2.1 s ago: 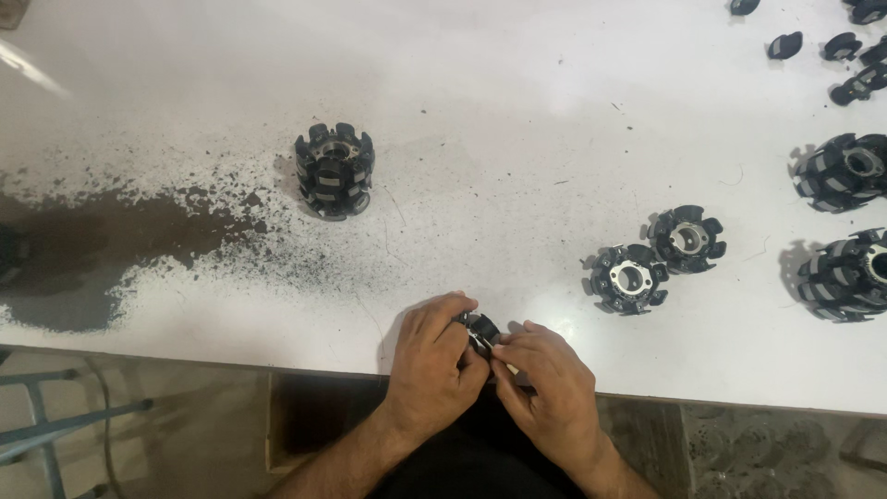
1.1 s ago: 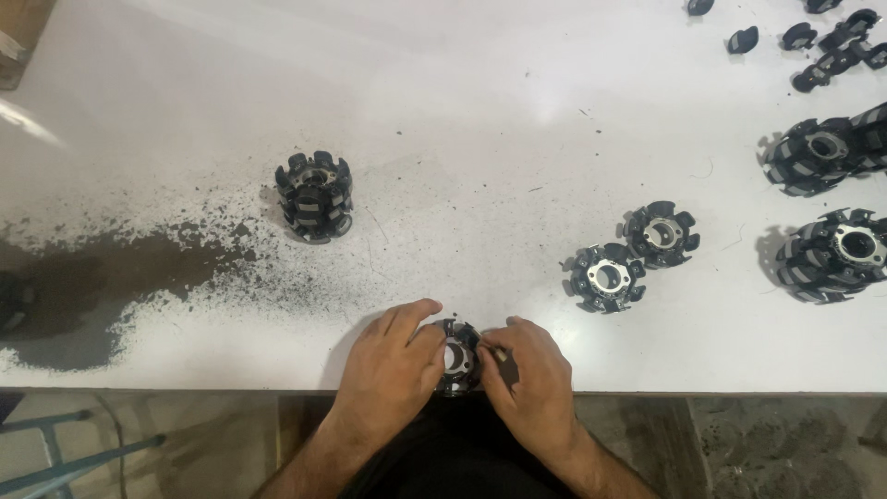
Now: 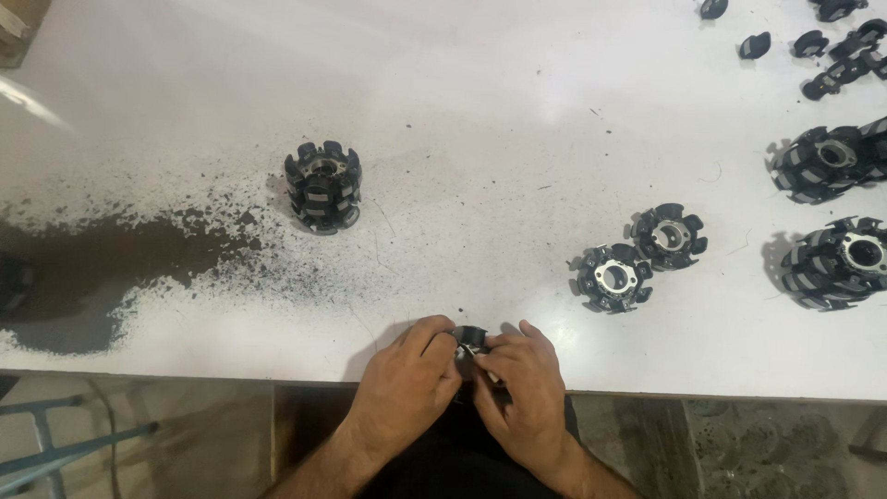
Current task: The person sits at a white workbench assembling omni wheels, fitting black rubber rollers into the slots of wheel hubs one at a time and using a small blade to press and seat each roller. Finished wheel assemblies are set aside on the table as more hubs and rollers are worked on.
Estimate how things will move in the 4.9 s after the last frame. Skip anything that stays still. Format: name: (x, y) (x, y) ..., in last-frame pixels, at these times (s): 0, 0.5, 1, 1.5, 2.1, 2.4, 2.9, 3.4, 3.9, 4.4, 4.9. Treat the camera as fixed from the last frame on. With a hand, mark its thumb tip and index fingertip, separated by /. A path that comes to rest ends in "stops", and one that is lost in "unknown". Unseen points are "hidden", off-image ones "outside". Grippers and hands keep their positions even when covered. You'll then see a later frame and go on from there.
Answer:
small blade with taped handle: (485, 369) (528, 327) (562, 327) (579, 350) (521, 376) (516, 373) (515, 367) (503, 363) (521, 356) (522, 354) (507, 370)
black wheel with metal hub: (466, 360) (502, 328) (573, 276) stops
black wheel with metal hub: (323, 169) (323, 169) (325, 231) (464, 353) (478, 357) (478, 355) (481, 350) (476, 347) (473, 352) (470, 352) (474, 358)
black wheel with metal hub: (324, 193) (324, 193) (342, 248) (356, 273) stops
black wheel with metal hub: (326, 211) (326, 211) (350, 263) (371, 280) stops
left hand: (450, 362)/(450, 341) (405, 296)/(372, 255) (358, 273)/(284, 209) (505, 393)/(473, 285) (482, 360)/(475, 346) (479, 357)/(475, 345) (485, 351)/(476, 351) (476, 349)/(470, 347) (477, 349)/(466, 325) (463, 345)/(468, 328) (466, 345)/(462, 333)
right hand: (476, 372)/(482, 357) (512, 323)/(518, 314) (562, 335)/(570, 324) (578, 366)/(594, 352) (510, 377)/(521, 360) (504, 373)/(514, 355) (505, 364)/(511, 352) (495, 364)/(500, 350) (507, 349)/(514, 341) (507, 350)/(513, 339) (493, 372)/(500, 355)

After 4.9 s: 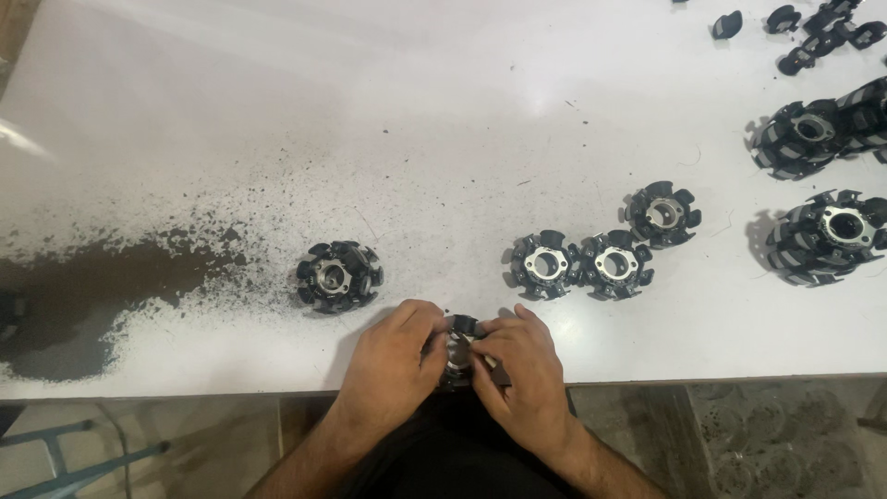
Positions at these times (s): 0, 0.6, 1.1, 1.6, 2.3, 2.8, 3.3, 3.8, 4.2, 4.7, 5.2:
small blade with taped handle: (485, 359) (471, 349) (549, 313) (551, 275) (528, 377) (517, 376) (519, 370) (512, 366) (508, 363) (522, 351) (526, 351)
black wheel with metal hub: (456, 351) (457, 349) (529, 312) (544, 166) stops
black wheel with metal hub: (333, 276) (333, 276) (333, 276) (416, 331) (489, 354) (483, 357) (484, 349) (479, 348) (481, 347) (480, 354) (479, 359)
left hand: (443, 337)/(439, 326) (431, 352)/(433, 326) (366, 316)/(324, 263) (443, 367)/(415, 272) (493, 366)/(484, 345) (487, 372)/(483, 363) (482, 355)/(478, 348) (473, 354)/(473, 346) (474, 352)/(472, 348) (478, 354)/(467, 335) (471, 342)/(471, 329)
right hand: (473, 362)/(477, 345) (464, 356)/(468, 344) (531, 310)/(538, 300) (555, 289)/(565, 277) (519, 374)/(527, 359) (505, 373)/(511, 359) (507, 368)/(513, 354) (500, 365)/(506, 349) (498, 362)/(499, 349) (509, 345)/(517, 333) (510, 346)/(517, 337)

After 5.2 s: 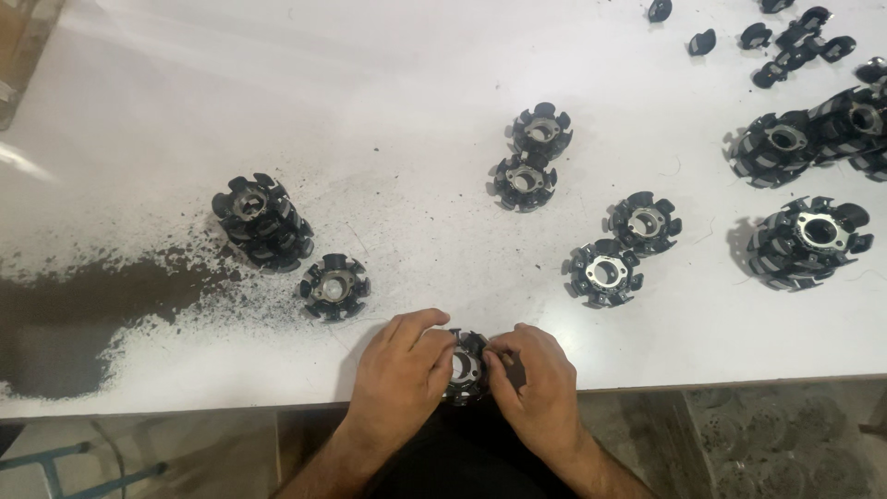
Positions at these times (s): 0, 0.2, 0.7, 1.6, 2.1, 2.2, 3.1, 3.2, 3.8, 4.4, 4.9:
small blade with taped handle: (504, 358) (501, 354) (488, 373) (508, 336) (518, 344) (518, 347) (479, 346) (480, 348) (491, 383) (482, 380) (482, 376)
black wheel with metal hub: (459, 366) (457, 364) (464, 367) (485, 332) (550, 238) stops
black wheel with metal hub: (334, 287) (334, 287) (334, 287) (334, 287) (431, 355) (441, 367) (445, 378) (445, 376) (458, 365) stops
left hand: (451, 349)/(450, 337) (443, 355)/(444, 342) (452, 356)/(447, 343) (429, 358)/(421, 336) (438, 397)/(432, 290) (446, 412)/(443, 309) (409, 397)/(397, 373) (441, 407)/(432, 374) (456, 372)/(450, 352) (451, 368)/(446, 355) (455, 361)/(447, 361)
right hand: (489, 352)/(495, 344) (487, 351)/(493, 342) (478, 376)/(482, 360) (495, 332)/(498, 321) (523, 355)/(530, 348) (522, 360)/(528, 351) (475, 353)/(482, 340) (481, 359)/(487, 346) (480, 381)/(487, 367) (472, 376)/(476, 362) (474, 373)/(478, 361)

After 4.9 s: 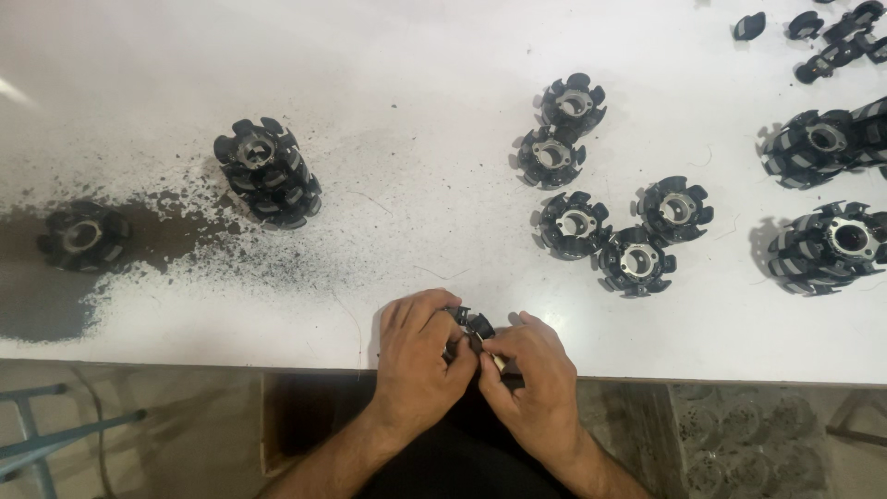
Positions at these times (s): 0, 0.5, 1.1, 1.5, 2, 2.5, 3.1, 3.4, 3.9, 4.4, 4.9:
small blade with taped handle: (493, 360) (489, 358) (501, 342) (503, 344) (506, 338) (500, 348) (486, 367) (476, 357) (545, 298) (560, 270) (470, 284)
black wheel with metal hub: (463, 340) (461, 336) (458, 341) (456, 346) (457, 345) (463, 350) (460, 354) (459, 353) (522, 292) (530, 272) (578, 187)
black wheel with metal hub: (255, 151) (255, 151) (255, 151) (255, 151) (255, 151) (255, 151) (255, 151) (255, 151) (255, 151) (255, 151) (293, 215)
black wheel with metal hub: (270, 179) (270, 179) (270, 179) (270, 179) (270, 179) (270, 179) (270, 179) (270, 179) (270, 179) (270, 179) (302, 234)
black wheel with metal hub: (284, 201) (284, 201) (284, 201) (284, 201) (284, 201) (284, 201) (284, 201) (284, 201) (284, 201) (293, 224) (303, 249)
left hand: (464, 342)/(457, 342) (455, 341)/(450, 341) (456, 333)/(452, 311) (450, 336)/(450, 317) (452, 331)/(452, 319) (452, 333)/(452, 315) (439, 350)/(441, 334) (440, 355)/(442, 335) (431, 360)/(427, 354) (355, 189)/(331, 172) (320, 265)/(296, 166)
right hand: (484, 356)/(491, 345) (480, 356)/(485, 343) (490, 336)/(499, 326) (489, 337)/(500, 327) (489, 335)/(498, 324) (488, 348)/(497, 336) (476, 365)/(483, 353) (468, 363)/(473, 351) (531, 293)/(536, 285) (548, 269)/(557, 260) (471, 290)/(471, 284)

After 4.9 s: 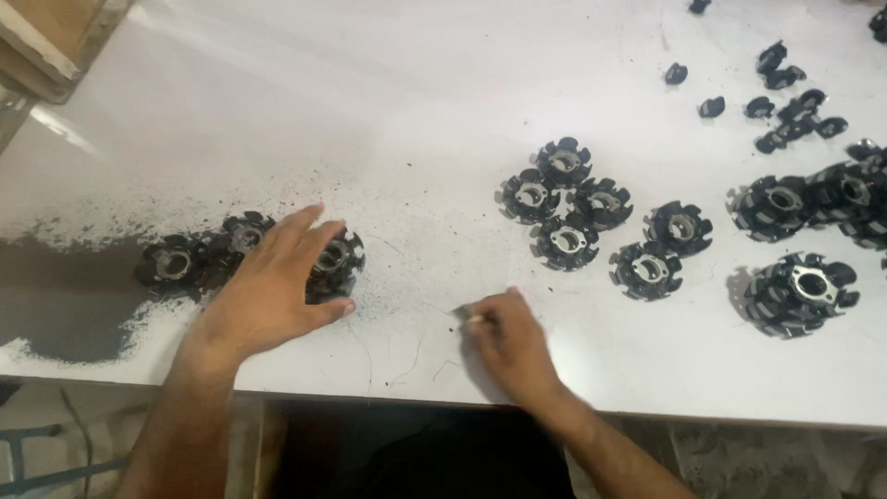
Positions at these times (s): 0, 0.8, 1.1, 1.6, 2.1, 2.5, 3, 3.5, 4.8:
small blade with taped handle: (473, 317) (568, 371) (539, 374) (504, 382) (501, 378) (502, 375) (498, 377) (509, 381) (502, 389)
black wheel with metal hub: (324, 255) (462, 360) (474, 358) (470, 362) (470, 362) (475, 359) (474, 359) (471, 368) (475, 375)
left hand: (347, 296)/(334, 215) (480, 404)/(490, 303) (484, 383)/(483, 335) (471, 367)/(470, 350) (475, 371)/(474, 358) (476, 359)/(470, 356) (471, 362)/(466, 359) (497, 327)/(486, 329) (466, 360)/(466, 349)
right hand: (473, 323)/(474, 317) (566, 385)/(579, 366) (534, 382)/(548, 362) (494, 379)/(505, 366) (491, 374)/(497, 361) (493, 374)/(499, 360) (490, 379)/(495, 363) (500, 382)/(507, 368) (488, 389)/(496, 374)

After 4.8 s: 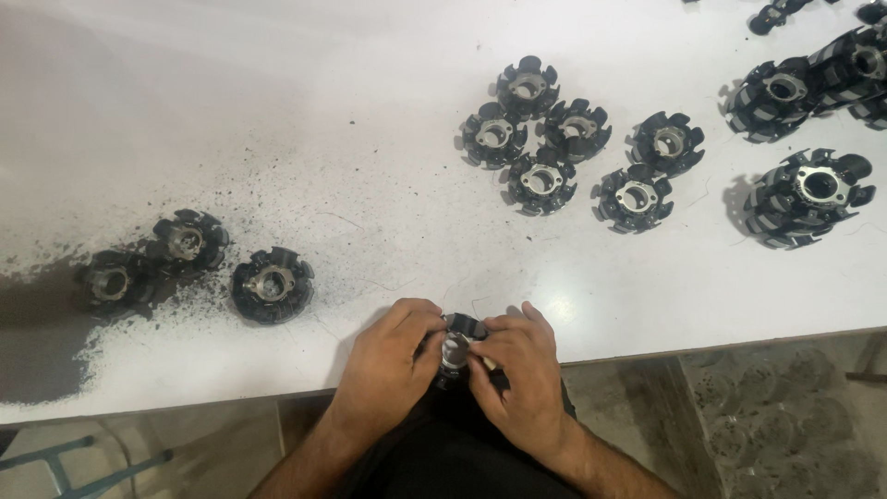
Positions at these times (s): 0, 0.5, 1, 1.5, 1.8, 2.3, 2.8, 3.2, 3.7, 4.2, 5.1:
small blade with taped handle: (485, 360) (482, 356) (482, 352) (468, 343) (564, 265) (513, 349) (490, 368) (488, 370) (489, 365) (490, 363) (504, 346)
black wheel with metal hub: (455, 349) (455, 346) (455, 346) (456, 344) (541, 237) (565, 233) stops
black wheel with metal hub: (272, 284) (272, 284) (272, 284) (272, 284) (272, 284) (446, 353) (455, 347) (456, 348) (459, 345) (462, 338) (462, 351)
left hand: (440, 337)/(439, 325) (440, 336)/(435, 326) (432, 342)/(427, 336) (434, 352)/(428, 345) (326, 302)/(240, 227) (468, 393)/(444, 302) (455, 360)/(447, 343) (454, 357)/(450, 342) (463, 350)/(451, 344) (453, 344)/(448, 339) (455, 336)/(460, 323)
right hand: (471, 362)/(475, 347) (466, 358)/(473, 343) (469, 358)/(473, 341) (466, 353)/(464, 341) (548, 271)/(558, 261) (502, 355)/(512, 343) (482, 366)/(483, 354) (480, 369)/(482, 356) (478, 364)/(482, 353) (481, 363)/(483, 351) (490, 343)/(496, 330)

